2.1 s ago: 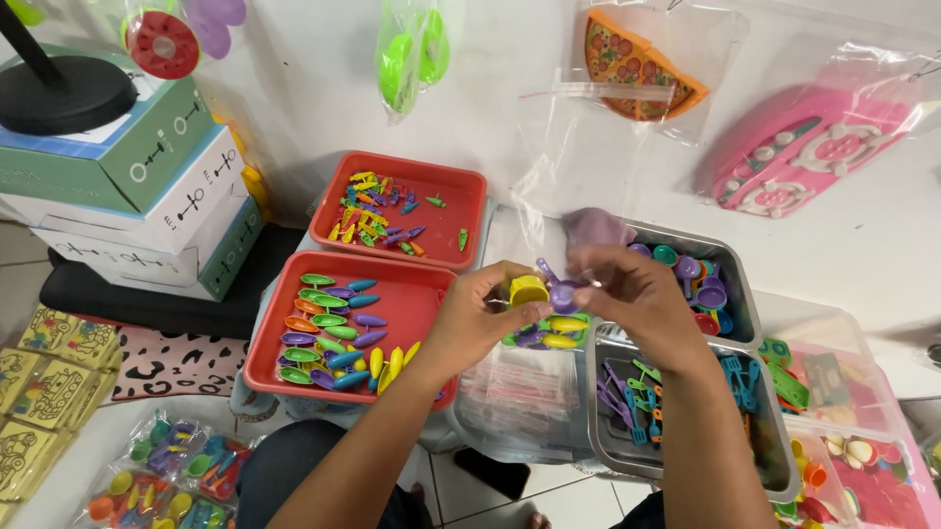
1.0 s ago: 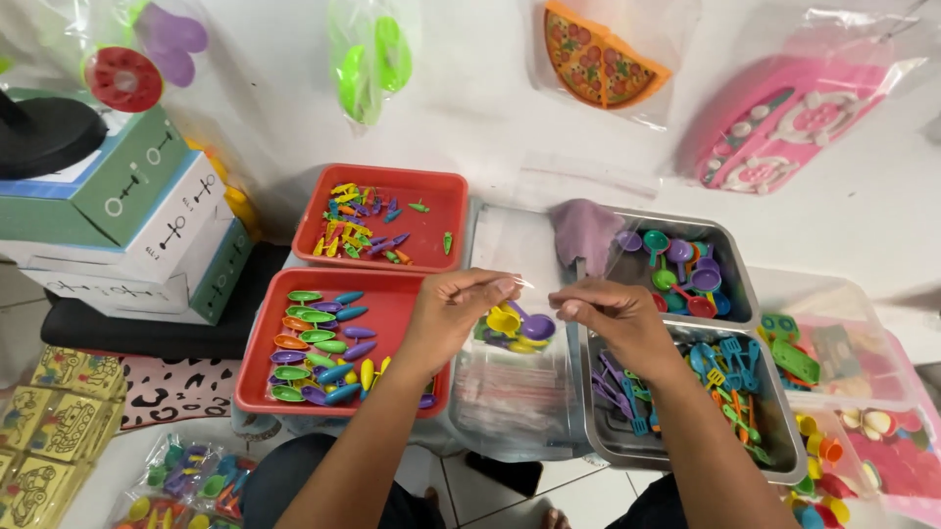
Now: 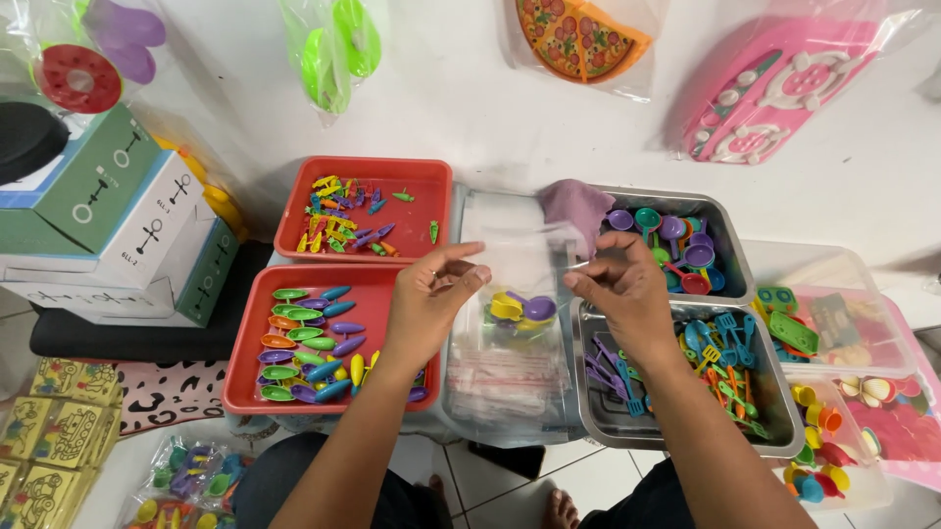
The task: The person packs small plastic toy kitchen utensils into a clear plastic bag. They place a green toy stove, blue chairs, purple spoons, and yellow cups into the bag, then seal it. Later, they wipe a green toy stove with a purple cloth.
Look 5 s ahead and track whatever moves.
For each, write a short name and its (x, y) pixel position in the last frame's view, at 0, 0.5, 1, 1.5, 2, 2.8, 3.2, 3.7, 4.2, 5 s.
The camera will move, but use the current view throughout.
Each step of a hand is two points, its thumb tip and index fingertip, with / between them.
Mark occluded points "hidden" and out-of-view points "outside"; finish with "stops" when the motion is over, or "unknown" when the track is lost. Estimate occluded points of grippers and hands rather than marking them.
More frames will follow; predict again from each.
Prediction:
clear plastic bag of toy kitchen utensils: (519, 294) (517, 309) (512, 312) (547, 303) (518, 265) (518, 262) (531, 265) (568, 253) (530, 275) (487, 345)
left hand: (485, 275)/(479, 249) (495, 283)/(494, 273) (494, 277)/(492, 274) (527, 337)/(527, 296) (518, 297)/(506, 274) (517, 324)/(510, 269) (523, 330)/(515, 270) (501, 310)/(510, 283) (464, 263)/(466, 227) (476, 288)/(479, 280)
right hand: (568, 278)/(596, 247) (565, 278)/(570, 271) (541, 305)/(541, 292) (577, 277)/(574, 269) (536, 333)/(543, 286) (535, 329)/(549, 297) (535, 316)/(542, 284) (561, 295)/(576, 269) (530, 334)/(535, 287) (518, 378)/(504, 343)

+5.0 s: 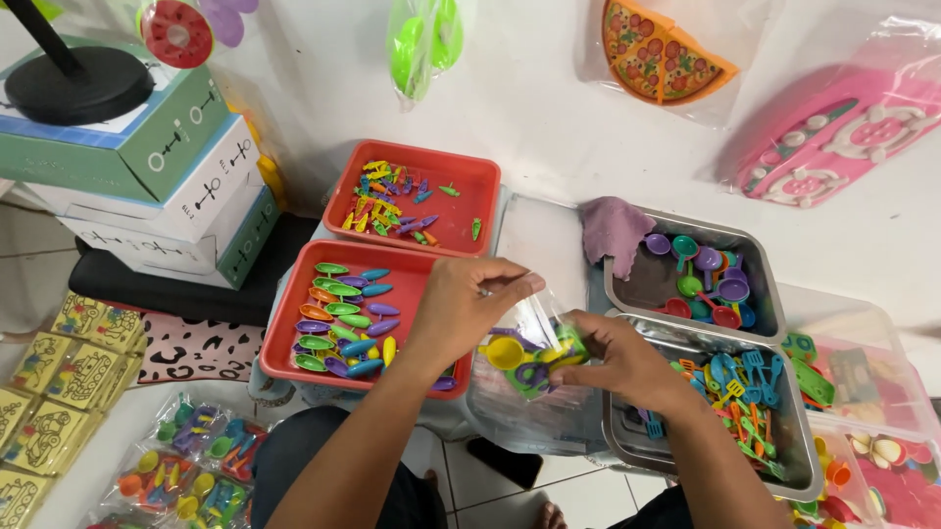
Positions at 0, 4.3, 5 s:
left hand: (534, 286)/(536, 279) (286, 360)/(256, 337) (483, 444)/(455, 389)
right hand: (555, 381)/(545, 345) outside (677, 296)/(682, 276)

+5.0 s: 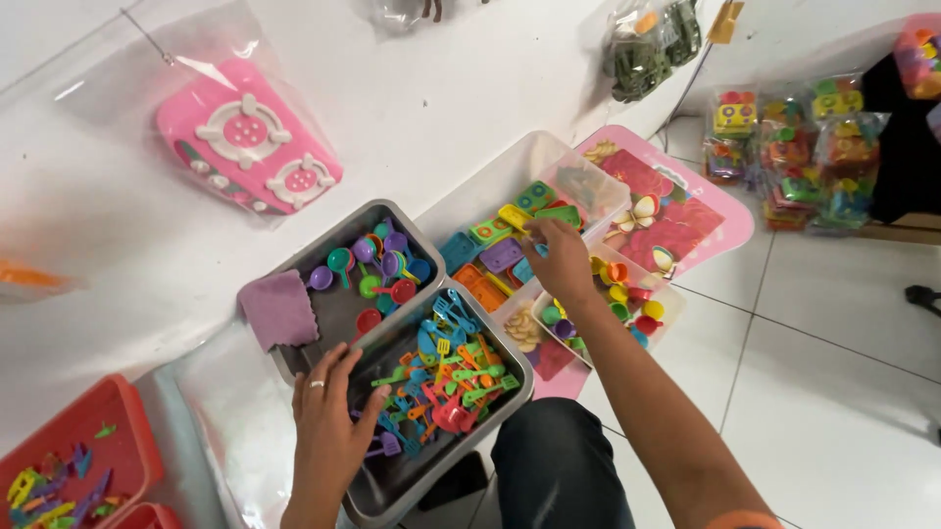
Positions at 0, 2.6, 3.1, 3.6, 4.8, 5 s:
green toy stove with orange burners: hidden (532, 238) (477, 265) (412, 240) hidden hidden
purple cloth: (279, 309) (279, 309) (279, 309) (482, 222) (452, 265) (443, 266)
right hand: (526, 249)/(527, 233) (515, 257)/(525, 218) (479, 289)/(495, 233) (483, 257)/(480, 228) (455, 208)/(464, 220) (435, 212)/(451, 217)

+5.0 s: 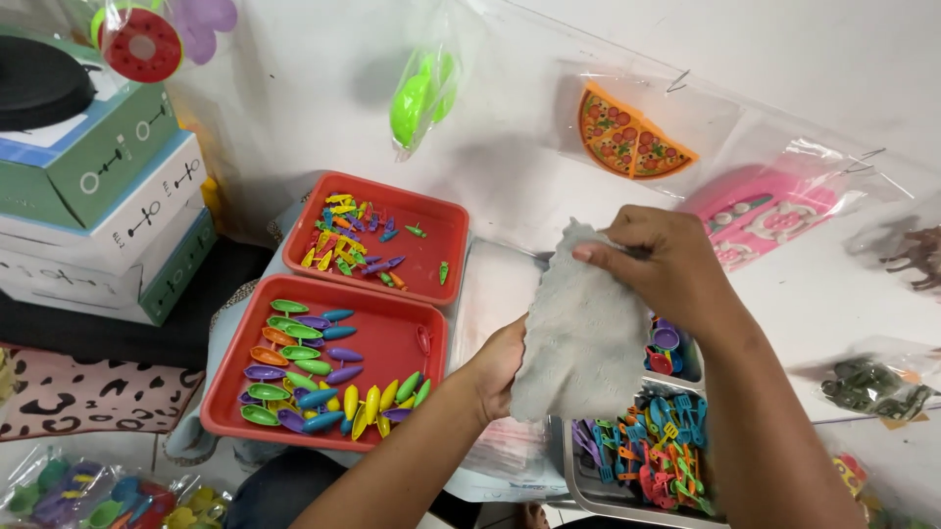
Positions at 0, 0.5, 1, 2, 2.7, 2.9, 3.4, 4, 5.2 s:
green toy stove with orange burners: hidden (568, 289) (547, 289) (547, 302) (561, 326) (566, 333) (559, 334) (568, 294) (583, 318)
purple cloth: (579, 329) (565, 349) (579, 379) (571, 318) (576, 330) (597, 322) (593, 325) (575, 335) (608, 340)
left hand: (538, 301)/(569, 316) (521, 276)/(556, 283) (533, 284)/(550, 267) (528, 298)/(557, 282) (538, 305)/(564, 276) (556, 319)/(586, 301) (549, 312)/(584, 310) (554, 296)/(573, 264) (577, 320)/(605, 305)
right hand: (578, 256)/(592, 266) (599, 348)/(630, 270) (613, 366)/(603, 358) (558, 378)/(560, 311) (565, 384)/(563, 319) (574, 375)/(585, 313) (579, 363)/(583, 313) (561, 363)/(564, 327) (597, 367)/(597, 332)

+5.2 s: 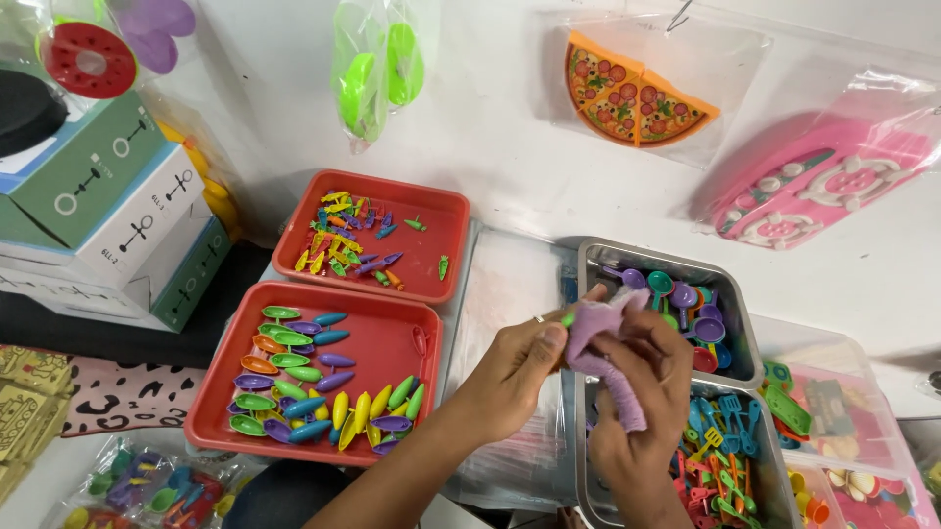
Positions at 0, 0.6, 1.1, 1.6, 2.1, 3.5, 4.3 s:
green toy stove with orange burners: (569, 323) (551, 339) (515, 300) (488, 299) hidden hidden (494, 295)
purple cloth: (606, 347) (602, 344) (569, 352) (528, 356) (567, 330) (531, 340) (511, 367)
left hand: (556, 328)/(601, 304) (543, 314)/(575, 331) (484, 271)/(536, 252) (451, 273)/(474, 234) (530, 326)/(584, 296) (483, 303)/(541, 263) (432, 280)/(501, 248)
right hand: (597, 378)/(593, 337) (600, 370)/(597, 315) (567, 378)/(555, 331) (524, 394)/(511, 346) (555, 375)/(556, 308) (514, 396)/(519, 319) (513, 413)/(491, 359)

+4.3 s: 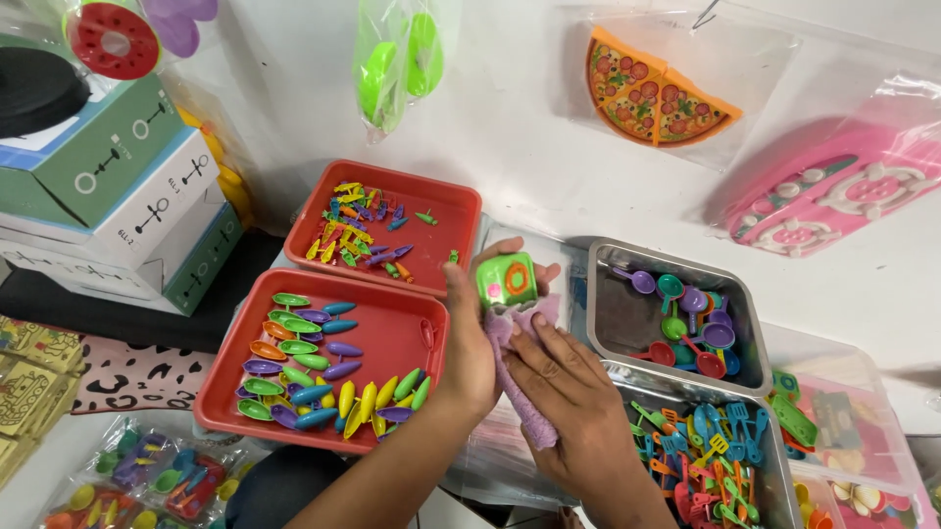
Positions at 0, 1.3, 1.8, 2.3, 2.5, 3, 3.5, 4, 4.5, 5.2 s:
green toy stove with orange burners: (507, 288) (489, 288) (518, 296) (549, 336) (543, 339) (571, 322) (529, 293) (553, 296) (568, 303) (548, 283)
purple cloth: (520, 361) (584, 347) (534, 351) (595, 349) (639, 331) (591, 380) (635, 325) (582, 335) (586, 341) (559, 349)
left hand: (446, 271)/(516, 242) (453, 252)/(473, 229) (484, 288)/(533, 248) (584, 344)/(572, 278) (555, 314)/(536, 280) (547, 316)/(554, 264) (500, 279)/(539, 238) (522, 276)/(584, 270) (535, 284)/(601, 279) (517, 282)/(560, 246)
right hand: (520, 407)/(501, 352) (625, 360)/(624, 341) (527, 391)/(526, 326) (597, 372)/(581, 307) (670, 347)/(661, 321) (545, 381)/(558, 356) (652, 328)/(654, 304) (582, 372)/(565, 314) (578, 368)/(569, 316) (553, 371)/(541, 327)

